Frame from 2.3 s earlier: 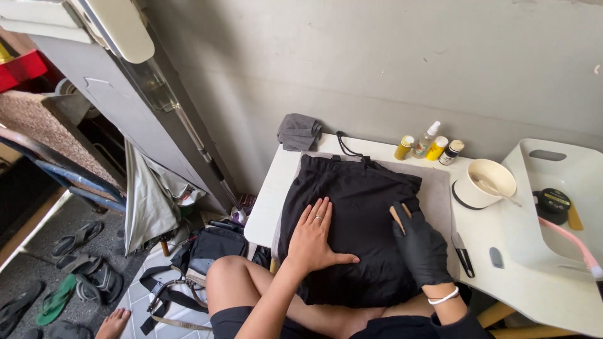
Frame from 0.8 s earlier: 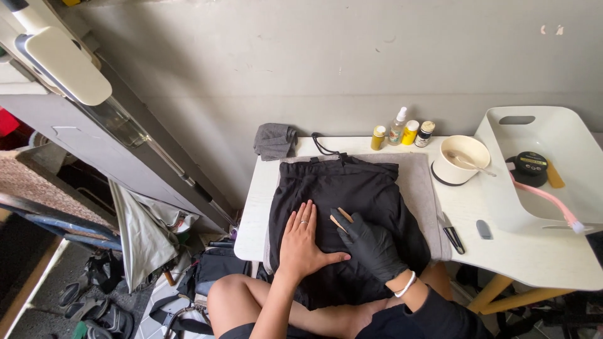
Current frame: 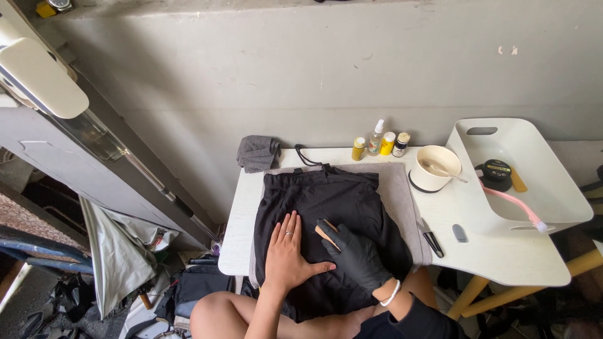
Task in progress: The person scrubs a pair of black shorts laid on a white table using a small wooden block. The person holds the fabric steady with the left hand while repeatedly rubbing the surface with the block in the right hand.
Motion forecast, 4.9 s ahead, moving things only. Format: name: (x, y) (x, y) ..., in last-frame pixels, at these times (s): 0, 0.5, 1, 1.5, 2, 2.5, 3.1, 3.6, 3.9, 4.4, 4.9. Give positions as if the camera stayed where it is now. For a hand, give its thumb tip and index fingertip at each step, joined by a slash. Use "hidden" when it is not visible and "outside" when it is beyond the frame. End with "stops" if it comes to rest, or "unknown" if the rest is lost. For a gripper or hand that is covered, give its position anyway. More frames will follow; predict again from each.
small wooden block brush: (328, 234) (372, 224) (327, 231) (327, 225) (358, 233) (326, 239) (334, 220) (337, 221) (345, 210) (295, 226) (311, 194)
left hand: (335, 267)/(294, 216) (336, 268)/(295, 217) (335, 267)/(295, 217) (334, 260)/(295, 216) (334, 261)/(291, 217) (333, 266)/(298, 216) (337, 266)/(296, 215) (336, 265)/(294, 216) (330, 256)/(289, 212) (323, 266)/(271, 228) (321, 264)/(270, 228)
right hand: (329, 247)/(320, 222) (368, 231)/(374, 205) (330, 244)/(319, 225) (330, 237)/(318, 212) (358, 243)/(347, 223) (327, 248)/(319, 224) (334, 231)/(329, 201) (339, 229)/(333, 210) (345, 215)/(345, 205) (296, 232)/(296, 224) (312, 194)/(318, 187)

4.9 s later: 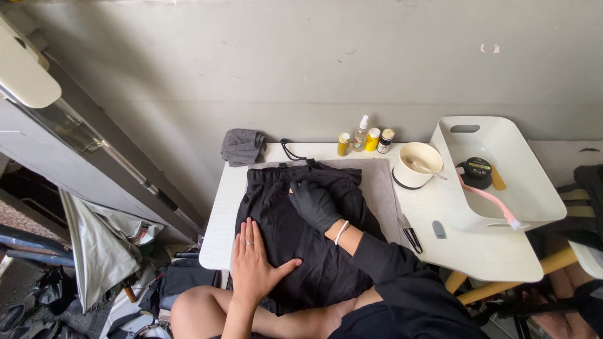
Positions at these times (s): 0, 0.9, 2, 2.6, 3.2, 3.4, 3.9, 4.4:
small wooden block brush: (293, 189) (294, 193) (352, 214) (293, 236) (266, 241) (271, 240) (330, 219) (292, 243)
left hand: (301, 260)/(250, 224) (299, 263)/(245, 222) (303, 269)/(254, 225) (304, 269)/(255, 224) (292, 267)/(248, 225) (293, 270)/(247, 227) (301, 271)/(250, 228) (301, 273)/(252, 228)
right hand: (294, 190)/(300, 182) (292, 197)/(298, 193) (348, 216)/(350, 204) (290, 245)/(288, 225) (267, 254)/(264, 227) (271, 248)/(259, 232) (326, 223)/(328, 202) (293, 256)/(282, 237)

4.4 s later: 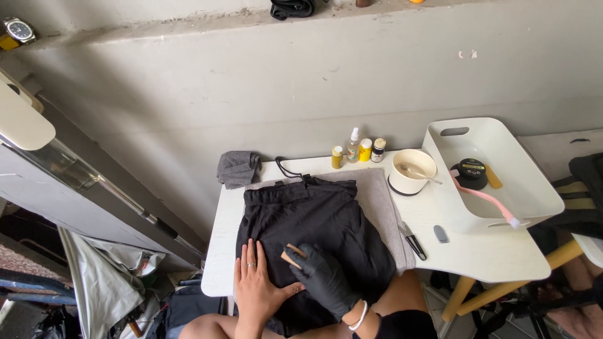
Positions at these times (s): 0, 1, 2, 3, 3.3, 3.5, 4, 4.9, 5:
small wooden block brush: (293, 256) (282, 255) (302, 258) (297, 254) (332, 243) (328, 250) (344, 247) (355, 235) (354, 235)
left hand: (305, 287)/(254, 245) (300, 286)/(257, 242) (305, 286)/(261, 243) (303, 282)/(257, 242) (305, 281)/(258, 241) (305, 275)/(260, 241) (313, 277)/(271, 240) stops
right hand: (295, 269)/(283, 251) (286, 271)/(271, 249) (304, 275)/(294, 251) (300, 266)/(290, 244) (329, 252)/(334, 229) (325, 260)/(327, 235) (342, 253)/(340, 235) (357, 243)/(355, 225) (355, 244)/(355, 223)

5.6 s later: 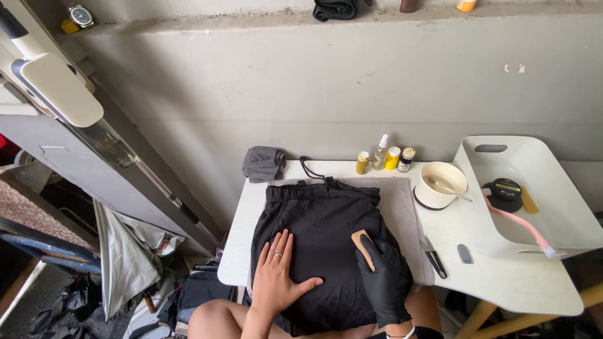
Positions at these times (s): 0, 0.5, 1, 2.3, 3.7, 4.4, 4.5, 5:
small wooden block brush: (364, 249) (331, 255) (328, 257) (354, 245) (343, 247) (316, 249) (316, 246) (369, 236)
left hand: (324, 280)/(287, 235) (325, 280)/(288, 234) (322, 283)/(287, 235) (321, 278)/(286, 232) (320, 278)/(286, 233) (323, 274)/(302, 227) stops
right hand: (361, 255)/(363, 236) (330, 268)/(330, 245) (328, 272)/(326, 249) (352, 251)/(357, 230) (342, 260)/(346, 233) (314, 261)/(314, 234) (317, 257)/(312, 234) (366, 245)/(366, 219)

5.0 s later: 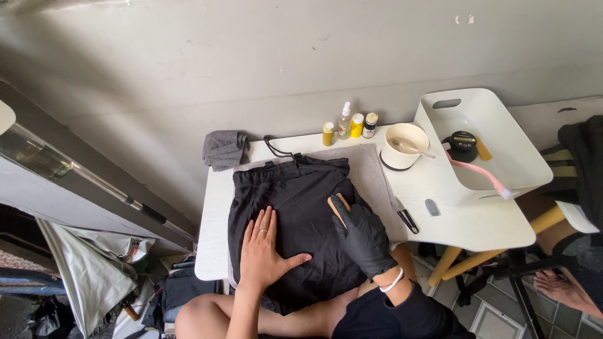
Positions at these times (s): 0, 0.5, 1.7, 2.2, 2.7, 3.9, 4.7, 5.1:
small wooden block brush: (339, 209) (317, 219) (354, 197) (323, 216) (305, 227) (333, 223) (323, 227) (368, 213)
left hand: (311, 257)/(270, 212) (326, 259)/(289, 204) (321, 261)/(288, 205) (318, 259)/(287, 204) (316, 258)/(285, 205) (320, 257)/(281, 204) (320, 258)/(282, 204) (321, 252)/(283, 202)
right hand: (338, 218)/(334, 193) (318, 231)/(311, 209) (354, 200)/(351, 180) (323, 226)/(314, 205) (308, 239)/(297, 217) (334, 231)/(324, 209) (324, 237)/(315, 215) (366, 216)/(369, 192)

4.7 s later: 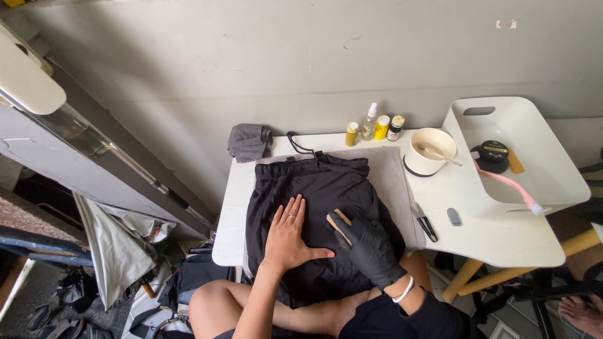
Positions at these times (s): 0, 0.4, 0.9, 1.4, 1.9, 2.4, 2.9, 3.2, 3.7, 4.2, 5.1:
small wooden block brush: (339, 226) (387, 216) (301, 232) (314, 224) (302, 226) (291, 233) (329, 215) (297, 236) (323, 221) (314, 228) (316, 232)
left hand: (333, 256)/(300, 199) (335, 250)/(302, 197) (282, 232)/(274, 212) (281, 231)/(271, 211) (285, 251)/(265, 223) (293, 257)/(264, 219) (298, 258)/(262, 219) (299, 259)/(263, 219) (294, 263)/(257, 219) (300, 265)/(259, 219) (310, 264)/(268, 214)
right hand: (339, 236)/(332, 213) (383, 219)/(389, 195) (302, 239)/(293, 218) (314, 237)/(308, 207) (303, 237)/(295, 211) (295, 245)/(283, 221) (330, 228)/(324, 199) (300, 249)/(288, 224) (325, 236)/(325, 203) (316, 243)/(303, 219) (317, 244)/(307, 222)

